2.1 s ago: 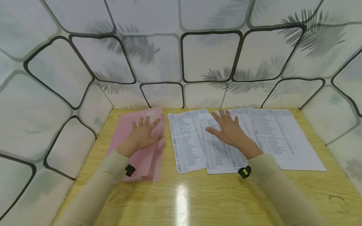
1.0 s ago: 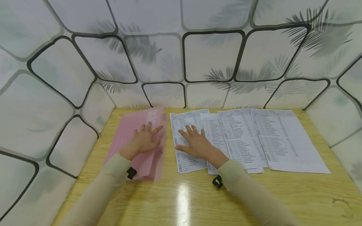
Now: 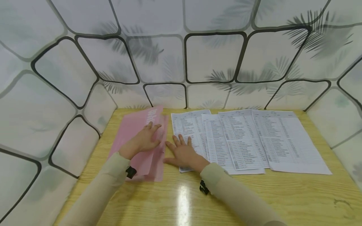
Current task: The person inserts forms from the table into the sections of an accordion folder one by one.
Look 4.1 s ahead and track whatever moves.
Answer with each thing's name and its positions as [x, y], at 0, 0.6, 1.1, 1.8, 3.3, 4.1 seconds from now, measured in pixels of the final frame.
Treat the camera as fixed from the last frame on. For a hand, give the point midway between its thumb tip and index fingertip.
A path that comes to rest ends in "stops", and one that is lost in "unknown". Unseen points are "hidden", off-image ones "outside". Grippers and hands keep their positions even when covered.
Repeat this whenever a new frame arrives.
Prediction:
left hand: [160, 132] [156, 130] [152, 127] [143, 121] [131, 114] [135, 116]

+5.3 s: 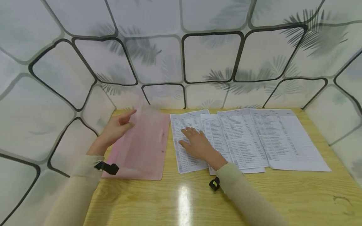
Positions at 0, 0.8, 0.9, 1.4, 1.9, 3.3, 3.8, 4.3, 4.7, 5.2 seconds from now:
white printed form: [285, 138] [285, 138] [285, 138] [285, 138] [285, 138] [287, 138] [284, 138] [268, 135] [254, 133] [231, 129]
right hand: [181, 135] [240, 129] [247, 129] [285, 137] [307, 143] [312, 146] [313, 147] unknown

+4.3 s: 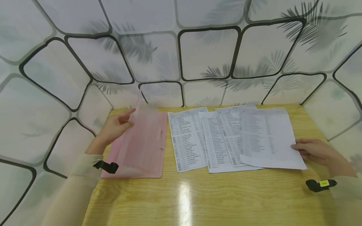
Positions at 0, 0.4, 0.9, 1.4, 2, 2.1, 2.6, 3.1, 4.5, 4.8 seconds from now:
pink accordion folder: [137, 143] [137, 142] [137, 142] [137, 143] [136, 143] [136, 142] [134, 143] [130, 145] [125, 150] [124, 151]
white printed form: [266, 132] [252, 130] [230, 127] [211, 123] [191, 123] [188, 124] [172, 127] [164, 128] [151, 132] [150, 132]

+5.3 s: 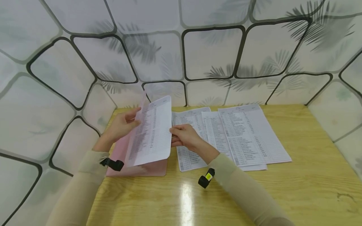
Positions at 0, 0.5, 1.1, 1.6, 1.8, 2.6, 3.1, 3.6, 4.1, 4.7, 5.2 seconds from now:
pink accordion folder: [127, 149] [126, 149] [127, 149] [129, 149] [128, 149] [129, 149] [129, 149] [130, 149] [132, 147] stops
white printed form: [151, 132] [150, 130] [147, 132] [144, 133] stops
right hand: [168, 131] [167, 129] [161, 131] [155, 135] [154, 136] [151, 138] [150, 139] [151, 139] [166, 136] [203, 123] [228, 120]

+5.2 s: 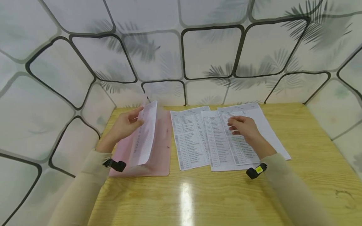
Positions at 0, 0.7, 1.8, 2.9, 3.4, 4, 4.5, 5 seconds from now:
white printed form: [252, 132] [252, 132] [251, 132] [242, 128] [230, 127] [209, 126] [192, 131] [183, 130]
right hand: [228, 119] [262, 124] [272, 136] [264, 130] [250, 129] [229, 126] [213, 128] [203, 126]

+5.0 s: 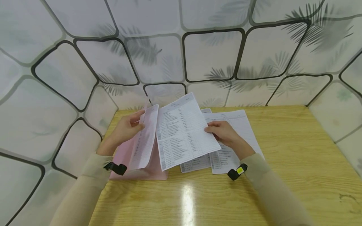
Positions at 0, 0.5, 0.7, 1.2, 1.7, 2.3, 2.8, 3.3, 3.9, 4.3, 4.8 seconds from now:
white printed form: [184, 132] [179, 131] [177, 131] [173, 133] [169, 134] [165, 136] [163, 136] [161, 137] [158, 138] stops
right hand: [204, 128] [200, 127] [198, 127] [193, 129] [187, 133] [185, 134] [181, 136] [178, 137] [172, 140] [169, 142] [166, 143]

